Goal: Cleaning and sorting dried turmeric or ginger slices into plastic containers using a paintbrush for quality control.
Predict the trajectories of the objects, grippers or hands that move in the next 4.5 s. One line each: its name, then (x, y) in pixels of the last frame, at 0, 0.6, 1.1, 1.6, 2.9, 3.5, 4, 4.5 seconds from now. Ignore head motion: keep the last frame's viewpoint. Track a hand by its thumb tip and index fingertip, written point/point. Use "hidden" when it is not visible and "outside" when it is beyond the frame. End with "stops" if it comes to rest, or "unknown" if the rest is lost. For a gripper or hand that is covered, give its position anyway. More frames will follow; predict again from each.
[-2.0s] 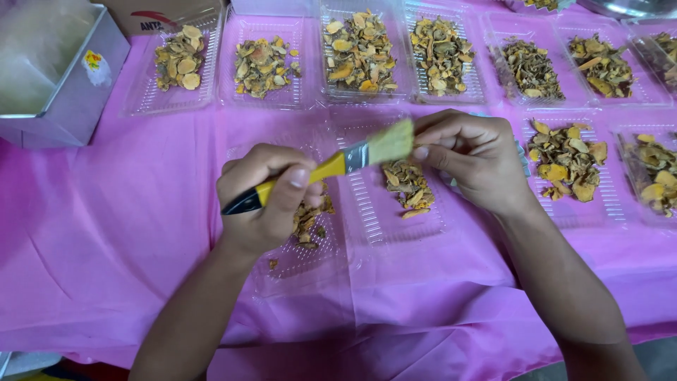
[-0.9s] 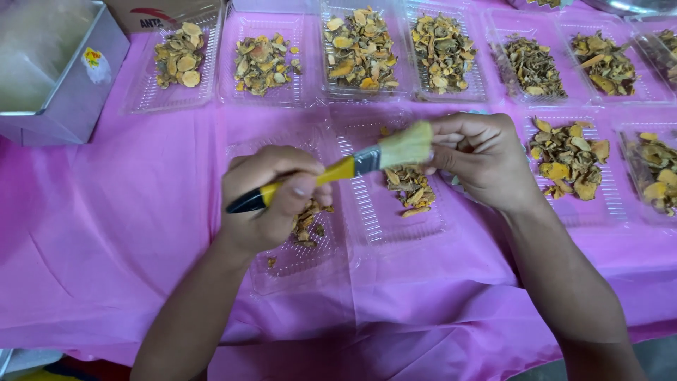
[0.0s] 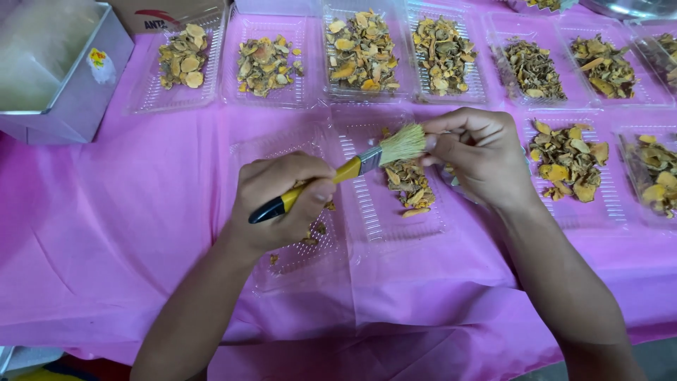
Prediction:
yellow and black paintbrush: (341, 174) (327, 176) (337, 184) (332, 173) (331, 175) (330, 170) (327, 178) (326, 190)
dried turmeric slice: hidden hidden hidden hidden (409, 156) (420, 152) (420, 144) (417, 145)
left hand: (329, 179)/(333, 183) (306, 173)/(314, 183) (323, 174)/(328, 190) (321, 173)/(322, 180) (318, 171)/(324, 185) (308, 176)/(321, 175) (308, 172)/(318, 184) (320, 173)/(320, 191)
right hand: (426, 144)/(426, 128) (423, 155)/(422, 132) (418, 150)/(414, 128) (489, 155)/(481, 137) (408, 164)/(401, 155) (409, 166)/(403, 149) (415, 157)/(409, 143) (414, 153)/(409, 141)

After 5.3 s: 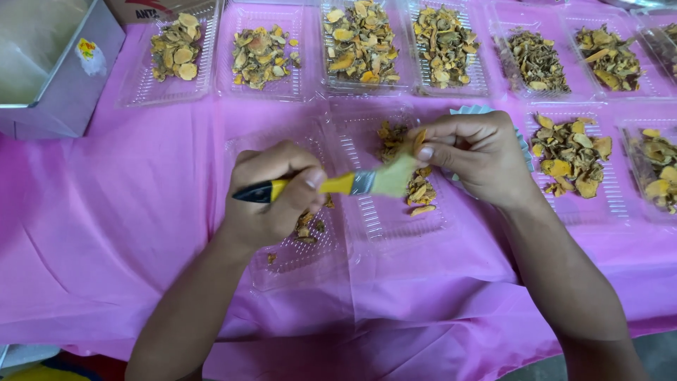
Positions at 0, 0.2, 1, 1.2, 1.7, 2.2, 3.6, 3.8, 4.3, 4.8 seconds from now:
yellow and black paintbrush: (330, 185) (335, 172) (340, 173) (331, 160) (334, 163) (330, 165) (329, 164) (333, 166) (336, 180) (348, 165)
left hand: (322, 169)/(323, 190) (320, 168)/(326, 178) (332, 173)/(331, 183) (316, 169)/(322, 168) (322, 165)/(321, 171) (320, 170)/(319, 170) (310, 172)/(312, 169) (316, 172)/(322, 179) (325, 175)/(329, 185) (341, 186)/(338, 176)
right hand: (415, 149)/(409, 135) (411, 149)/(407, 137) (410, 144)/(409, 142) (413, 141)/(410, 143) (462, 148)/(479, 155) (412, 169)/(412, 166) (426, 142)/(420, 129) (429, 145)/(420, 131) (428, 135)/(419, 118) (435, 133)/(423, 118)

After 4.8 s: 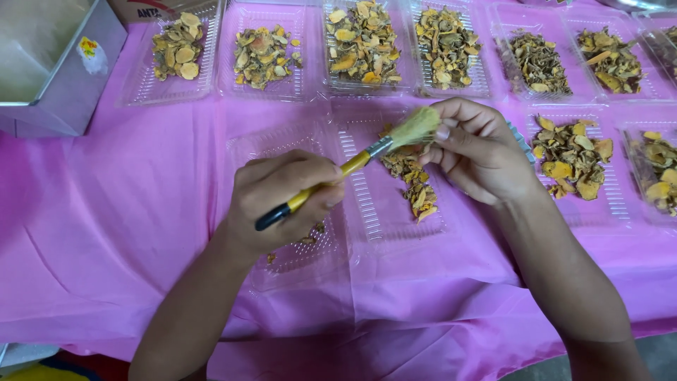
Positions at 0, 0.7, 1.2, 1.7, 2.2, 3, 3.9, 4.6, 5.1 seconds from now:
yellow and black paintbrush: (349, 166) (348, 170) (328, 178) (340, 186) (345, 176) (337, 171) (328, 174) (331, 171) (335, 176)
left hand: (342, 187)/(339, 177) (337, 193)/(337, 182) (312, 174)/(317, 184) (333, 183)/(332, 192) (329, 182)/(335, 188) (318, 180)/(324, 180) (305, 173)/(313, 176) (314, 174)/(319, 177) (315, 172)/(321, 184)
right hand: (436, 134)/(424, 119) (441, 136)/(433, 113) (436, 147)/(430, 123) (438, 147)/(429, 127) (438, 146)/(428, 125) (434, 152)/(425, 129) (435, 149)/(428, 131) (433, 151)/(428, 126) (431, 153)/(428, 129)

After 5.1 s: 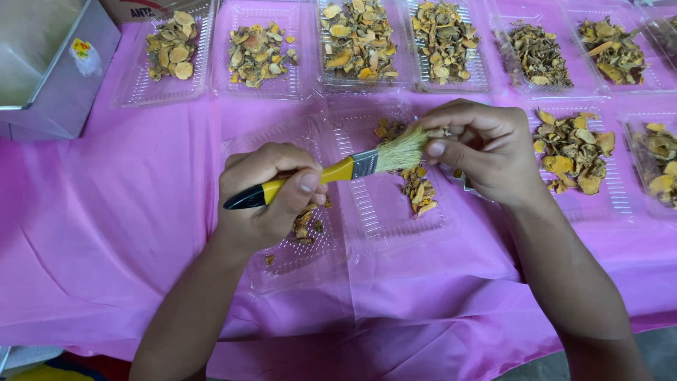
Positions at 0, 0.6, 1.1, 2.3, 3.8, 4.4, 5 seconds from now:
yellow and black paintbrush: (330, 174) (331, 175) (326, 177) (333, 178) (327, 175) (334, 165) (326, 158)
dried turmeric slice: (435, 133) (440, 136) (426, 133) (430, 129) (416, 135) hidden hidden
left hand: (310, 170)/(317, 182) (312, 170)/(316, 184) (313, 177)/(315, 182) (317, 178)/(323, 187) (312, 174)/(316, 188) (325, 170)/(324, 169) (313, 169)/(312, 162)
right hand: (429, 149)/(425, 125) (434, 150)/(428, 116) (422, 151)/(417, 124) (427, 144)/(424, 117) (411, 148)/(405, 121) (489, 138)/(486, 109) (404, 151)/(404, 148)

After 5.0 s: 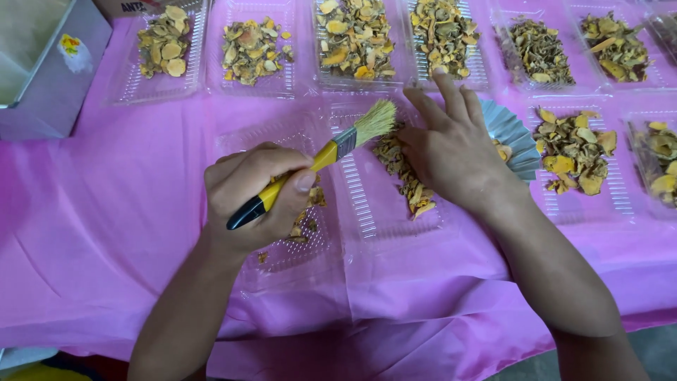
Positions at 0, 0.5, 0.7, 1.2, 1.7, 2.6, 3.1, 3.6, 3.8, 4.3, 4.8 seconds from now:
yellow and black paintbrush: (319, 161) (324, 163) (331, 155) (385, 71) (375, 67) (399, 62) (392, 45) (362, 69) (379, 91) (361, 92) (368, 78)
dried turmeric slice: hidden hidden hidden (431, 112) (460, 101) (468, 80) (465, 91) (464, 93) (462, 94) (457, 96) (458, 108)
left hand: (306, 173)/(306, 164) (314, 174)/(313, 166) (320, 157)/(321, 157) (409, 66)/(392, 88) (398, 58)/(379, 71) (400, 72)/(409, 57) (378, 51)/(399, 38) (356, 59)/(368, 81) (373, 78)/(376, 97) (350, 74)/(351, 99) (360, 60)/(365, 82)
right hand: (402, 150)/(402, 147) (410, 156)/(413, 141) (409, 160)/(423, 160) (428, 121)/(442, 133) (468, 105)/(458, 82) (475, 93)/(467, 66) (481, 99)/(470, 79) (480, 98)/(459, 83) (477, 96)/(461, 79) (476, 99)/(465, 75) (462, 117)/(461, 81)

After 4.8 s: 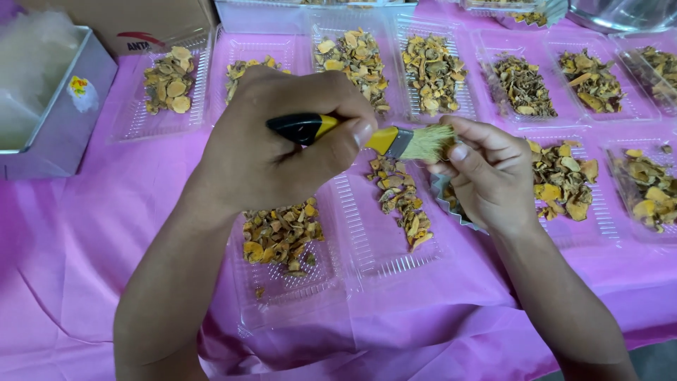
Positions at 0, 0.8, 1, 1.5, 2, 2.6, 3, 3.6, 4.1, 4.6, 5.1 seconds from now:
yellow and black paintbrush: (366, 137) (354, 138) (372, 145) (378, 126) (365, 130) (355, 126) (378, 142) (372, 131) (369, 154) (386, 135) (364, 153)
dried turmeric slice: (447, 145) (447, 138) (450, 137) (454, 140) (453, 133) (454, 134) (461, 135) (456, 140) (464, 140) (462, 141) (460, 134)
left hand: (359, 122)/(363, 139) (346, 122)/(345, 144) (367, 135)/(367, 149) (370, 116)/(379, 129) (357, 115)/(356, 136) (347, 105)/(348, 126) (366, 127)/(361, 148) (364, 114)/(367, 135) (361, 138)/(356, 157) (372, 122)/(378, 144) (358, 138)/(351, 163)
right hand: (452, 153)/(450, 120) (456, 147)/(452, 118) (456, 147)/(455, 117) (461, 147)/(457, 122) (455, 144)/(458, 118) (461, 144)/(459, 117) (463, 145)/(462, 119) (458, 144)/(457, 129) (470, 147)/(471, 118) (474, 146)/(476, 121) (471, 141)/(473, 122)

